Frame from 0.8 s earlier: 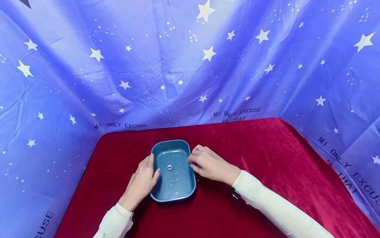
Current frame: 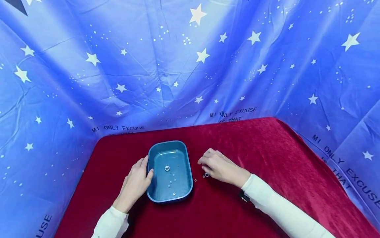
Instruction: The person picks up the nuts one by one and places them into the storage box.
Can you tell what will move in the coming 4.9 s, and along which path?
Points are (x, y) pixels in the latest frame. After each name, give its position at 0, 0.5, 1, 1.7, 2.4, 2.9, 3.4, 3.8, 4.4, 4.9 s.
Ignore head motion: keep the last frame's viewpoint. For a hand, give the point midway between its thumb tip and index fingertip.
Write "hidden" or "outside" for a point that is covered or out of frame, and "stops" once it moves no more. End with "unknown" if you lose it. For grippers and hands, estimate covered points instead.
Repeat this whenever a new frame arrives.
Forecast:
small silver nut: (195, 180) (195, 180) hidden hidden (195, 174) (195, 170) (192, 167) (189, 166) (181, 163) (178, 162)
right hand: (205, 167) (203, 179) (201, 184) (201, 184) (204, 177) (203, 172) (201, 170) (197, 169) (189, 167) (187, 166)

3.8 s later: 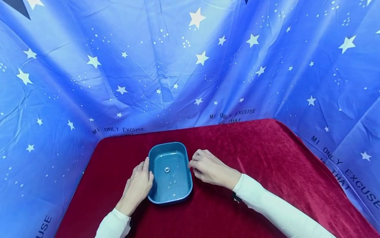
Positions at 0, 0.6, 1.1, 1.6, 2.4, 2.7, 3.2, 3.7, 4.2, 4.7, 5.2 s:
small silver nut: (189, 167) (181, 164) (178, 163) (176, 161) (169, 158) (165, 157) (161, 158) (161, 160) (163, 161) (166, 163) (168, 165)
right hand: (196, 170) (189, 168) (186, 166) (185, 165) (177, 161) (172, 160) (169, 160) (169, 164) (170, 165) (172, 163) (179, 160)

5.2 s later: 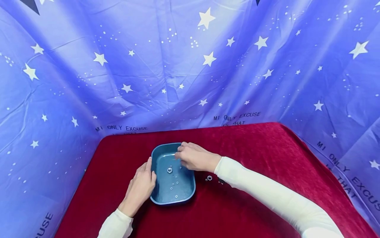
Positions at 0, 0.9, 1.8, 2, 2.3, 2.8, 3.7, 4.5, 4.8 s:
right hand: (183, 161) (200, 164) (210, 179) (211, 180) (211, 181) (210, 181) stops

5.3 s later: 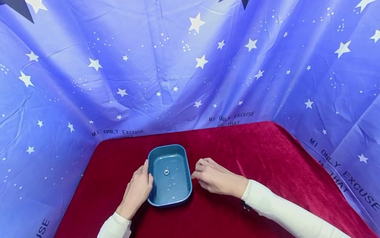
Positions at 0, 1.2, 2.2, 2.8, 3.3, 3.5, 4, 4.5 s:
small silver nut: (192, 178) (174, 177) (157, 183) hidden hidden hidden hidden hidden
right hand: (200, 180) (183, 180) (166, 186) (162, 192) (161, 194) stops

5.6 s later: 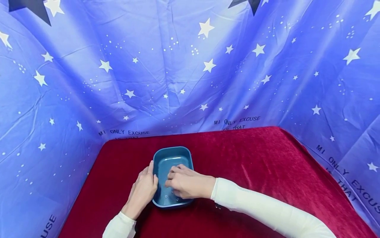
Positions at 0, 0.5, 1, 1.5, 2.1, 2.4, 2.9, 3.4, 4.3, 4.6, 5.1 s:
right hand: (174, 191) (183, 186) (190, 183) (200, 179) (212, 178) (215, 179) (215, 181) (216, 183) stops

